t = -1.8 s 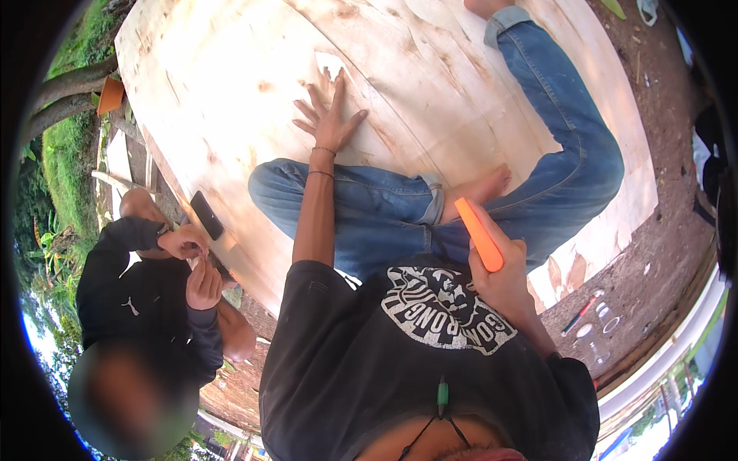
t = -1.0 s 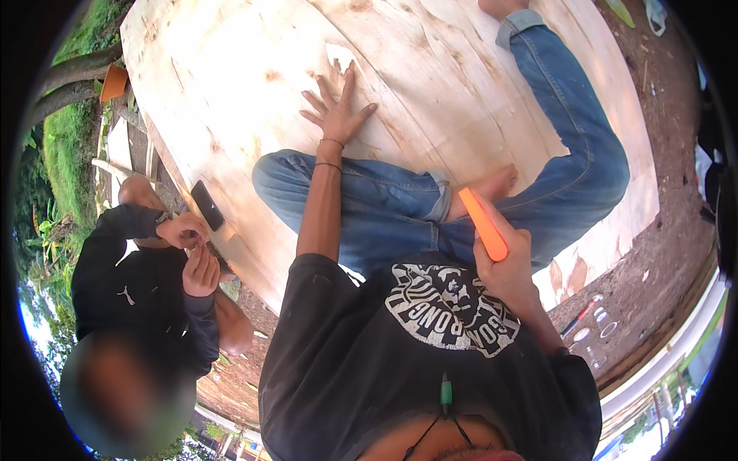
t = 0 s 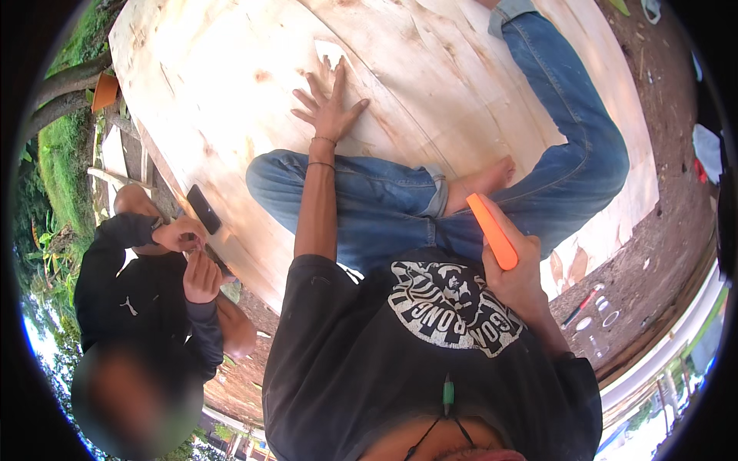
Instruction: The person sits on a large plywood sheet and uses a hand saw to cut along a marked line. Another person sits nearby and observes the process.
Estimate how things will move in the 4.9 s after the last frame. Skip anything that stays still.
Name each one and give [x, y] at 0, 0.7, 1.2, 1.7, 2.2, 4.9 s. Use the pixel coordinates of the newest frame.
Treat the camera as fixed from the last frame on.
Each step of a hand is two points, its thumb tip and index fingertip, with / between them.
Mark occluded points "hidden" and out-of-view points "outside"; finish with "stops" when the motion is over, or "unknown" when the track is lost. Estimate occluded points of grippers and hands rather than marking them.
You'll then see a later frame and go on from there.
hand saw with orange handle: [469, 196] [454, 182] [463, 183] [451, 170] [455, 175] [421, 72]
left hand: [371, 103]/[342, 68] [372, 101]/[342, 65] [372, 101]/[342, 66] [376, 105]/[347, 67] [374, 100]/[345, 62] [242, 213]/[236, 198]
right hand: [484, 237]/[478, 187] [482, 229]/[476, 185] [490, 245]/[485, 195] [483, 231]/[474, 185] [492, 233]/[485, 189] [507, 267]/[533, 292]

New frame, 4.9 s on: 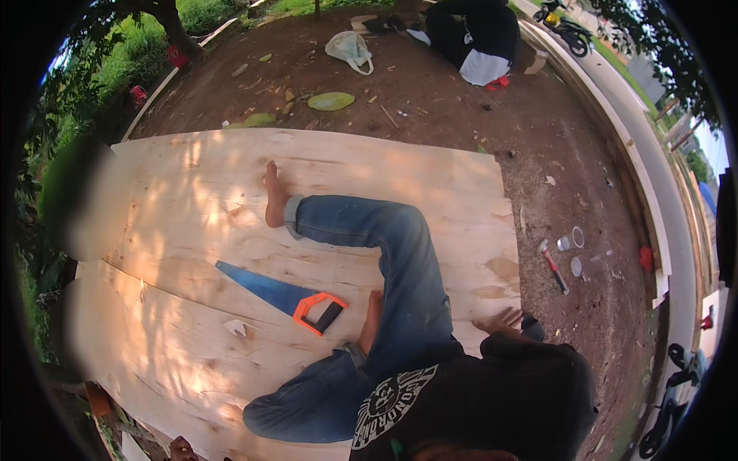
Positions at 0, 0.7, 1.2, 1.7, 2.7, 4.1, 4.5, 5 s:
left hand: [273, 459]/[259, 451] outside [387, 456]/outside [412, 442]/outside [387, 452]/outside unknown
right hand: [477, 328]/[515, 313] [468, 335]/[505, 301] [459, 313]/[477, 274] [399, 289]/[408, 252] [265, 201]/[276, 188] [337, 218]/[330, 188] [330, 216]/[323, 188] [325, 211]/[318, 187]

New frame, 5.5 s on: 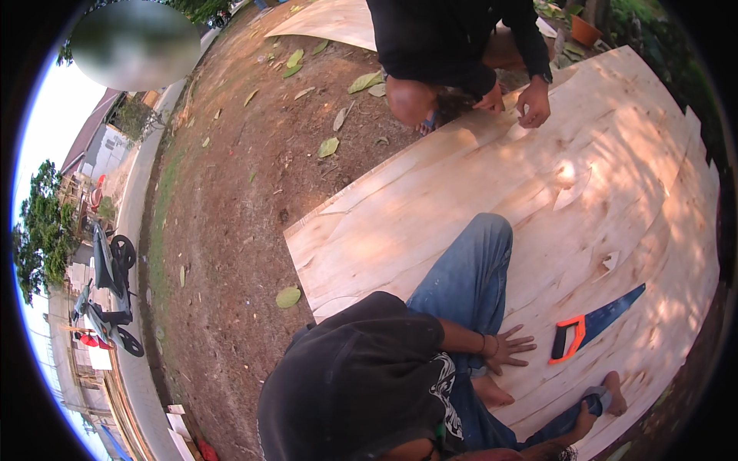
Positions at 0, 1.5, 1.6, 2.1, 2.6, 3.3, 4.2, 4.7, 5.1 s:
hand saw with orange handle: [595, 324] [595, 324] [595, 324] [585, 330] [577, 335] [562, 348] [559, 357] [561, 348] [568, 335]
right hand: [582, 403]/[592, 406] [580, 385]/[601, 392] [554, 358]/[579, 356] [535, 349]/[554, 346] [529, 371]/[542, 364] [531, 378]/[527, 379] [524, 391]/[512, 398] [530, 377]/[521, 382] [540, 357]/[529, 362]

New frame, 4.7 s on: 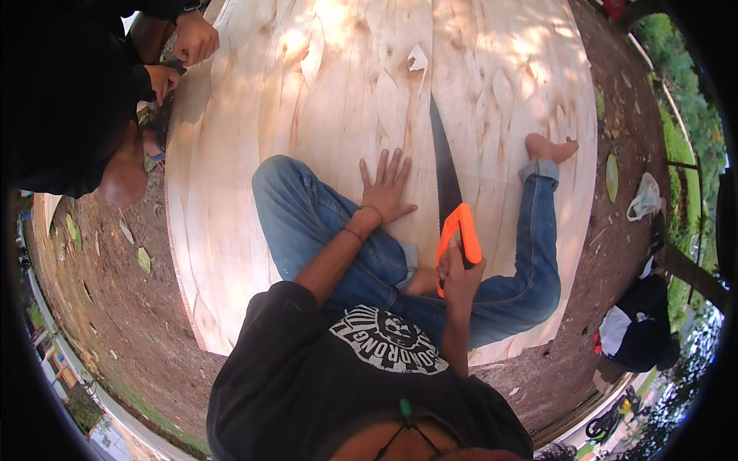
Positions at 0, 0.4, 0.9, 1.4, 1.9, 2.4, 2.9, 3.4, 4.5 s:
hand saw with orange handle: [449, 194] [443, 170] [446, 191] [443, 195] [450, 219] [446, 187] [449, 215] [450, 208] [456, 206]
right hand: [451, 239]/[449, 249] [441, 210]/[438, 224] [441, 230]/[436, 239] [433, 233]/[429, 242] [438, 276]/[436, 285] [438, 227]/[435, 239] [446, 273]/[443, 286] [463, 249]/[480, 228] [455, 240]/[453, 247]

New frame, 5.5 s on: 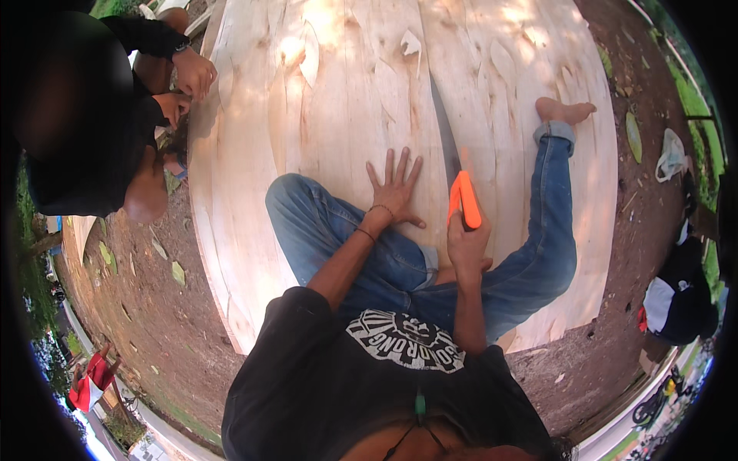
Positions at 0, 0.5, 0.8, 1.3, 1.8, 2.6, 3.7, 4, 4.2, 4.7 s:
hand saw with orange handle: [453, 167] [455, 185] [450, 145] [450, 156] [451, 171] [458, 177] [458, 209] [455, 184] [456, 197] [458, 170]
right hand: [455, 222]/[460, 194] [457, 230]/[466, 202] [450, 197]/[455, 173] [452, 202]/[457, 179] [454, 215]/[465, 182] [460, 225]/[459, 218] [462, 251]/[465, 238] [456, 235]/[467, 205] [463, 239]/[464, 239] [466, 211]/[464, 217]

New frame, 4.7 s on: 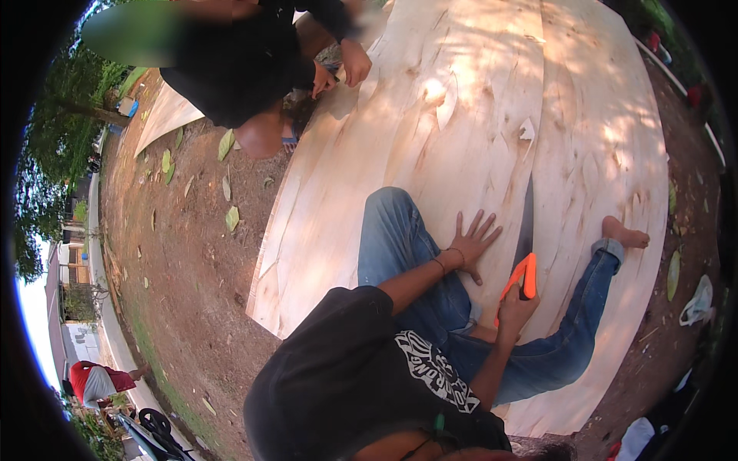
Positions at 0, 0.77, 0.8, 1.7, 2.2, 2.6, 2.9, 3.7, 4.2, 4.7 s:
hand saw with orange handle: [525, 248] [523, 255] [523, 254] [518, 277] [516, 279] [516, 280] [520, 266] [527, 259] [529, 263] [536, 259]
right hand: [517, 284]/[514, 289] [515, 296]/[513, 299] [516, 291]/[513, 295] [509, 311]/[509, 309] [503, 321]/[514, 304] [504, 319]/[508, 313] [511, 303]/[514, 301] [525, 302]/[556, 274] [535, 294]/[552, 272] [541, 285]/[559, 262]

